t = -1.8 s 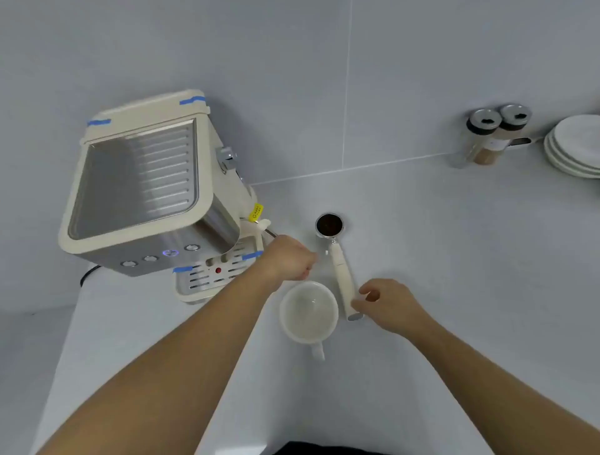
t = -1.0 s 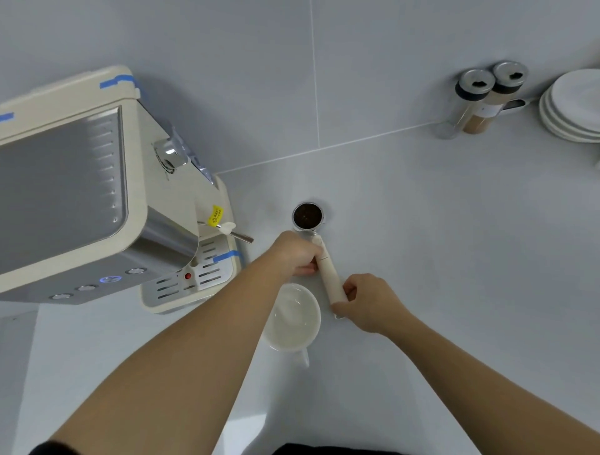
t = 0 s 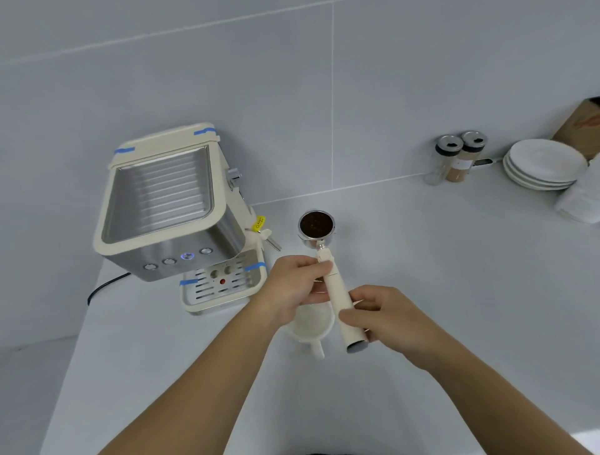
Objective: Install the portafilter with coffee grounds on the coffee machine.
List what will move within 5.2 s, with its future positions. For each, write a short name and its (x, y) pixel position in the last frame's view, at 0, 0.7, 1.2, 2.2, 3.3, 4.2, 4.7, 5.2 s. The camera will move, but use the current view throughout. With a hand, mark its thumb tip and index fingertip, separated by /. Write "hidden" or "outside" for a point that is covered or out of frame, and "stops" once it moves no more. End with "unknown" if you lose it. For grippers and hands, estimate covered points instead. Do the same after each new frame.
portafilter with cream handle: (330, 271) (249, 326) (213, 346) (190, 293) (153, 283) (141, 271) (151, 284) (182, 290)
left hand: (332, 266)/(333, 270) (255, 317)/(260, 318) (133, 252)/(142, 235) (177, 214)/(188, 173) (176, 214)/(189, 177) (179, 215)/(193, 186) (178, 216)/(189, 178) (180, 228)/(194, 185)
right hand: (342, 316)/(336, 307) (255, 382)/(247, 356) (205, 398)/(211, 372) (169, 329)/(180, 304) (126, 295)/(150, 280) (118, 281)/(140, 265) (127, 295)/(149, 276) (157, 311)/(165, 289)

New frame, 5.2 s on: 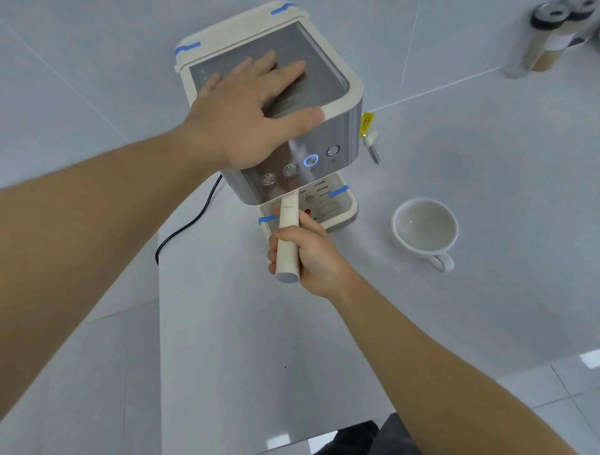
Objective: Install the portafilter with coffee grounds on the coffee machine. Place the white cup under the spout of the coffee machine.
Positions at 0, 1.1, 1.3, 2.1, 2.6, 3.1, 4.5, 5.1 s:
portafilter with cream handle: (290, 213) (311, 209) (312, 208) (312, 215) stops
white cup: (425, 228) (425, 228) (425, 228) (425, 228) (425, 228) (404, 221) (329, 197) (327, 195)
left hand: (317, 111)/(302, 68) (317, 120)/(302, 71) (316, 120)/(297, 74) (414, 270)/(425, 263) (424, 246)/(427, 240) (406, 242)/(400, 226) (336, 211)/(328, 209) (343, 222)/(335, 207)
right hand: (271, 238)/(268, 216) (311, 233)/(306, 236) (325, 243)/(310, 237) (475, 199)/(465, 197) (449, 220)/(435, 213) (428, 210)/(415, 200) (344, 189)/(341, 183) (339, 191)/(327, 187)

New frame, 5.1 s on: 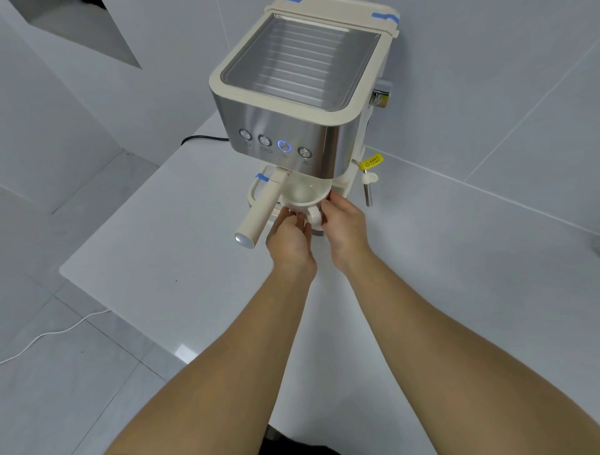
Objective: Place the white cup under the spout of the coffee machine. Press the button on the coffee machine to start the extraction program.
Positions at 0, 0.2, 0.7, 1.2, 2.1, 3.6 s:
left hand: (298, 224)/(298, 206) (301, 226)/(300, 204) (302, 237)/(304, 224) (265, 235)/(285, 222) (232, 123)/(252, 72) (241, 115)/(259, 66)
right hand: (317, 199)/(312, 189) (317, 201)/(312, 189) (325, 220)/(319, 217) (332, 206)/(317, 197) (300, 151)/(309, 102) (288, 147)/(313, 90)

